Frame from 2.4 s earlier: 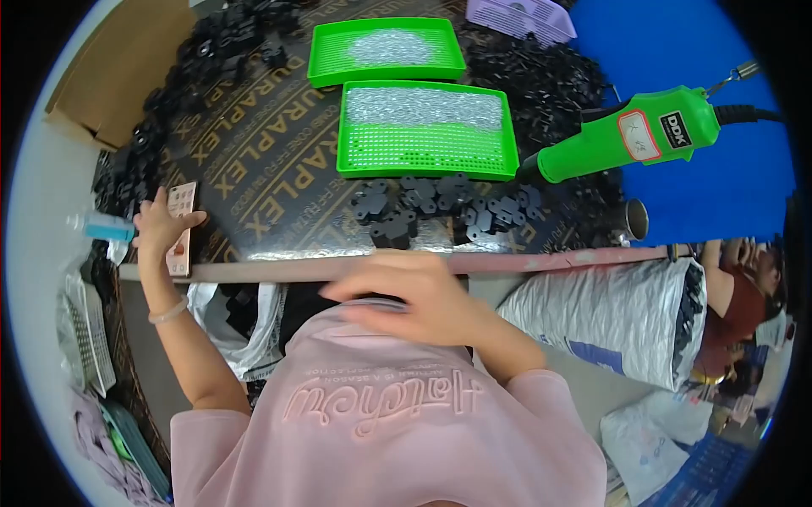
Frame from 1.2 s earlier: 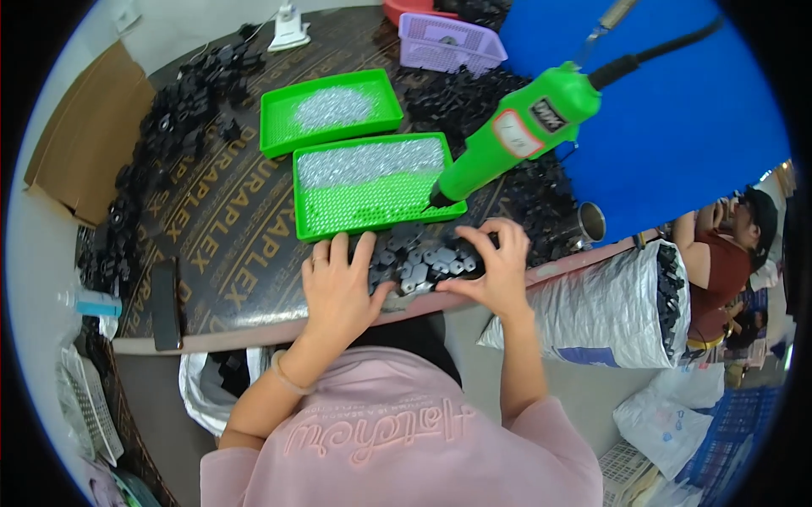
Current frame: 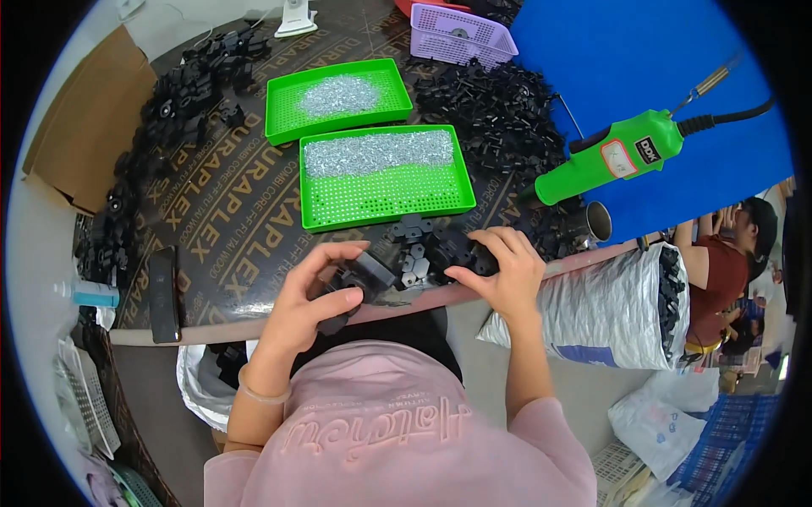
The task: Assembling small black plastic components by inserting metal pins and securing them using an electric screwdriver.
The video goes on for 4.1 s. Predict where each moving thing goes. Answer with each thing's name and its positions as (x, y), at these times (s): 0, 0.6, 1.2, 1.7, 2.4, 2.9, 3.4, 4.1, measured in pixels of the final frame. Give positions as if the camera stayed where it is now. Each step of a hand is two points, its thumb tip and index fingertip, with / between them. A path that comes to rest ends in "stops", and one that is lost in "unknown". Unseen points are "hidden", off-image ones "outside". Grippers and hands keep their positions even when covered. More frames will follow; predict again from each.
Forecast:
bunch of assembled black plastic parts: (406, 264) (396, 274) (372, 287) (186, 409) (224, 371) (206, 365) (206, 365) hidden
assembled black plastic part: (411, 229) (411, 229) (411, 229) (411, 229) (411, 229) (417, 247) hidden hidden
white woven sack: (213, 380) (213, 380) (213, 380) (213, 380) (230, 387) (229, 367) (202, 388) hidden
bunch of black plastic housings: hidden hidden hidden hidden hidden hidden (169, 113) (208, 73)
left hand: (358, 295)/(358, 253) (364, 287)/(380, 253) (371, 304)/(396, 251) (215, 432)/(210, 374) (235, 384)/(216, 375) (277, 391)/(272, 371) (200, 423)/(201, 412) (214, 55)/(193, 48)
right hand: (449, 270)/(476, 240) (416, 279)/(421, 258) (444, 294)/(448, 249) (254, 410)/(233, 361) (251, 389)/(226, 359) (398, 247)/(390, 218) (244, 400)/(225, 400) (379, 323)/(368, 313)

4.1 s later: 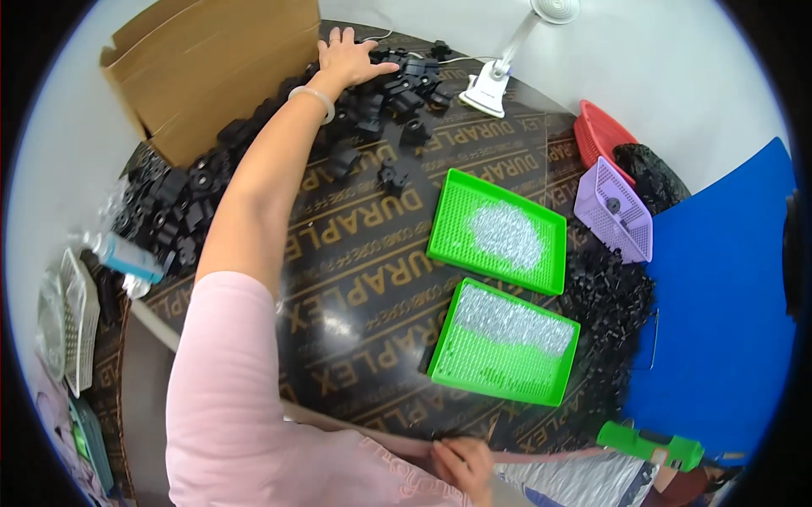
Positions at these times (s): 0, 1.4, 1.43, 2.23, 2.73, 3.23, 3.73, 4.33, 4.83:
bunch of black plastic housings: (378, 86) (367, 260) (366, 262) (350, 251) stops
black plastic housing: hidden hidden hidden (427, 404) (441, 431) (450, 438) (455, 445) stops
small black plastic insert: hidden hidden hidden hidden (533, 432) (462, 463) (460, 462) hidden hidden
left hand: (394, 71)/(374, 43) (368, 329)/(398, 302) (368, 329)/(398, 304) (408, 397)/(418, 371) (436, 431)/(453, 401) (440, 417)/(458, 401) (453, 425)/(467, 410) (449, 472)/(455, 433) (432, 458)/(446, 424)
right hand: (434, 450)/(436, 446) (456, 450)/(464, 448) (460, 453)/(468, 453) (574, 418)/(580, 414) (520, 445)/(536, 432) (470, 468)/(474, 458) (458, 467)/(471, 452) (452, 470)/(466, 428) (461, 463)/(481, 433)

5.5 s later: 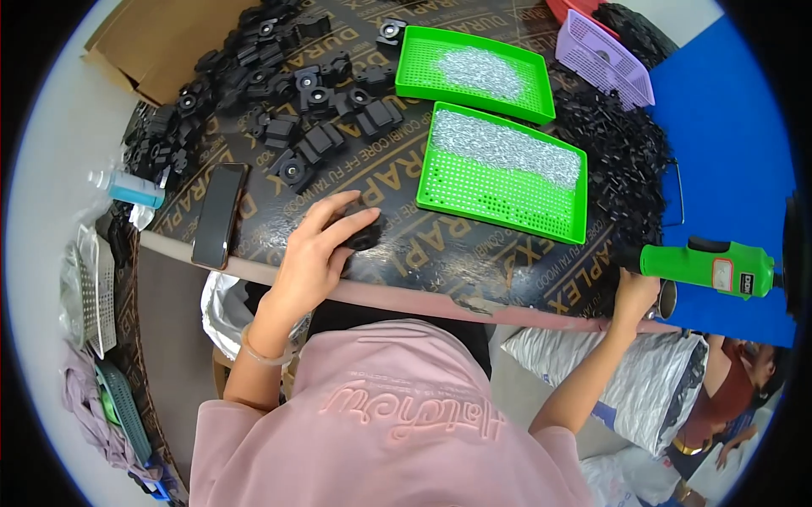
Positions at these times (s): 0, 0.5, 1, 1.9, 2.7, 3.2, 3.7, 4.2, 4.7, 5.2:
black plastic housing: (293, 170) (292, 168) (331, 226) (448, 273) (466, 285) (452, 294) (386, 238) (376, 245) stops
black plastic housing: (322, 142) (322, 142) (322, 142) (322, 142) (322, 142) (322, 142) (322, 142) (326, 132) (427, 240) (458, 271)
small black plastic insert: hidden hidden (543, 294) (476, 281) hidden hidden hidden hidden hidden hidden
left hand: (344, 252)/(373, 213) (302, 185)/(280, 142) (345, 250)/(329, 181) (438, 297)/(459, 235) (451, 313)/(479, 250) (423, 307)/(454, 258) (351, 273)/(383, 229) (329, 145)/(320, 109) (433, 264)/(427, 196) (471, 305)/(453, 235)
right hand: (629, 260)/(639, 257) (637, 291)/(642, 275) (559, 316)/(560, 261) (462, 309)/(482, 258) (468, 307)/(494, 245) (451, 322)/(466, 268) (618, 278)/(629, 279) (578, 274)/(584, 268) (532, 296)/(524, 284) (509, 303)/(507, 293)

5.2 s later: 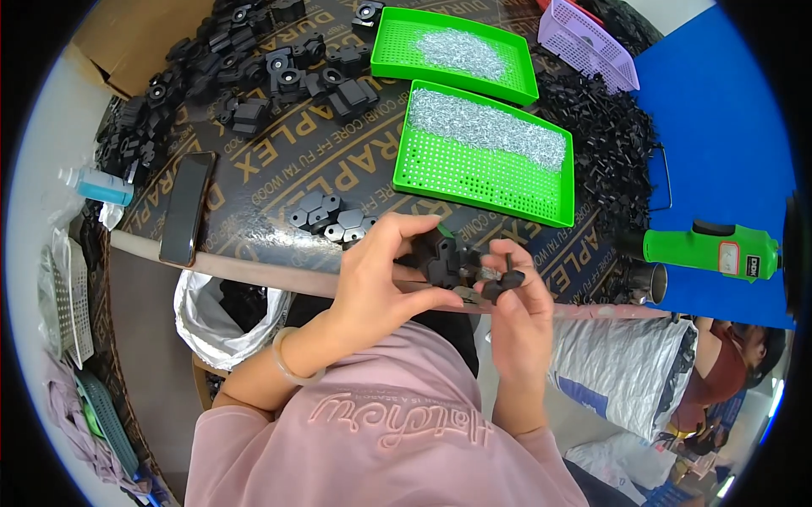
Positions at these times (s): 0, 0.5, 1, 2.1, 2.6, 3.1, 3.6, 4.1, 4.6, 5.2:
black plastic housing: (440, 257) (448, 268) (464, 273) (405, 246) (392, 221) stops
black plastic housing: (353, 96) (353, 96) (353, 96) (357, 100) (373, 140) (447, 269) (464, 276) (458, 286) (462, 289) hidden
small black plastic insert: (502, 281) (474, 279) hidden hidden hidden hidden hidden hidden hidden hidden
small black plastic insert: hidden hidden hidden hidden hidden (584, 278) (511, 304) (476, 296) hidden hidden
left hand: (455, 294)/(433, 219) (461, 303)/(441, 234) (471, 329)/(450, 244) (324, 122)/(358, 72) (356, 177)/(364, 110) (438, 302)/(452, 236) (450, 299)/(477, 237) (431, 311)/(474, 257) (454, 318)/(475, 264) (304, 188)/(309, 142)
right hand: (497, 290)/(494, 279) (476, 290)/(471, 289) (465, 294)/(490, 249) (401, 260)/(393, 236) (602, 239)/(619, 233) (584, 267)/(588, 260) (538, 297)/(526, 282) (504, 286)/(490, 278) (483, 298)/(497, 250) (459, 282)/(468, 250)

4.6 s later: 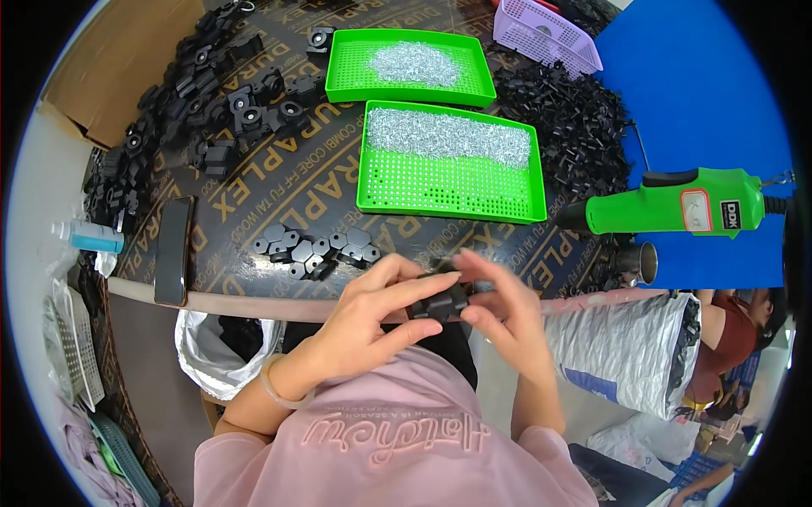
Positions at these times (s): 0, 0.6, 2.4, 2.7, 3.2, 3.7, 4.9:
black plastic housing: (439, 299) hidden (357, 250) stops
black plastic housing: (218, 157) (218, 157) (436, 297) (444, 300) (443, 308) (440, 319) (388, 240)
small black plastic insert: hidden (441, 248) (453, 310) (462, 311) hidden hidden hidden
left hand: (433, 329)/(447, 273) (276, 222)/(273, 179) (425, 320)/(443, 270) (421, 322)/(451, 270) (449, 351)/(456, 278) (430, 347)/(431, 294) (301, 62)/(318, 32)
right hand: (461, 305)/(469, 256) (437, 293)/(438, 260) (472, 298)/(468, 289) (474, 302)/(474, 289) (468, 312)/(481, 295) (450, 343)/(457, 288) (542, 258)/(549, 251)

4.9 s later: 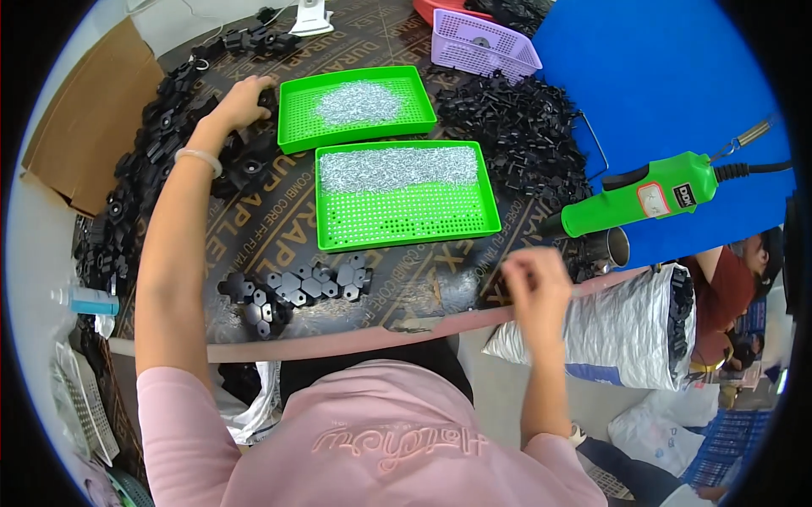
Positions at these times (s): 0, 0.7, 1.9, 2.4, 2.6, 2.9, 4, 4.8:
black plastic housing: (266, 98) (249, 168) (406, 319) (406, 326) (416, 324) (421, 326) (403, 325) (417, 335)
small black plastic insert: hidden hidden (518, 278) (534, 267) (536, 275) (486, 295) (467, 276) (425, 305)
left hand: (262, 116)/(273, 84) (254, 193)/(248, 136) (415, 342)/(413, 292) (410, 344)/(408, 297) (420, 345)/(417, 298) (426, 346)/(423, 299) (414, 344)/(399, 299) (425, 356)/(419, 313)
right hand: (509, 267)/(514, 259) (528, 224)/(522, 200) (520, 277)/(529, 274) (538, 271)/(542, 268) (543, 282)/(552, 255) (494, 316)/(497, 298) (476, 280)/(475, 261) (453, 315)/(448, 310)

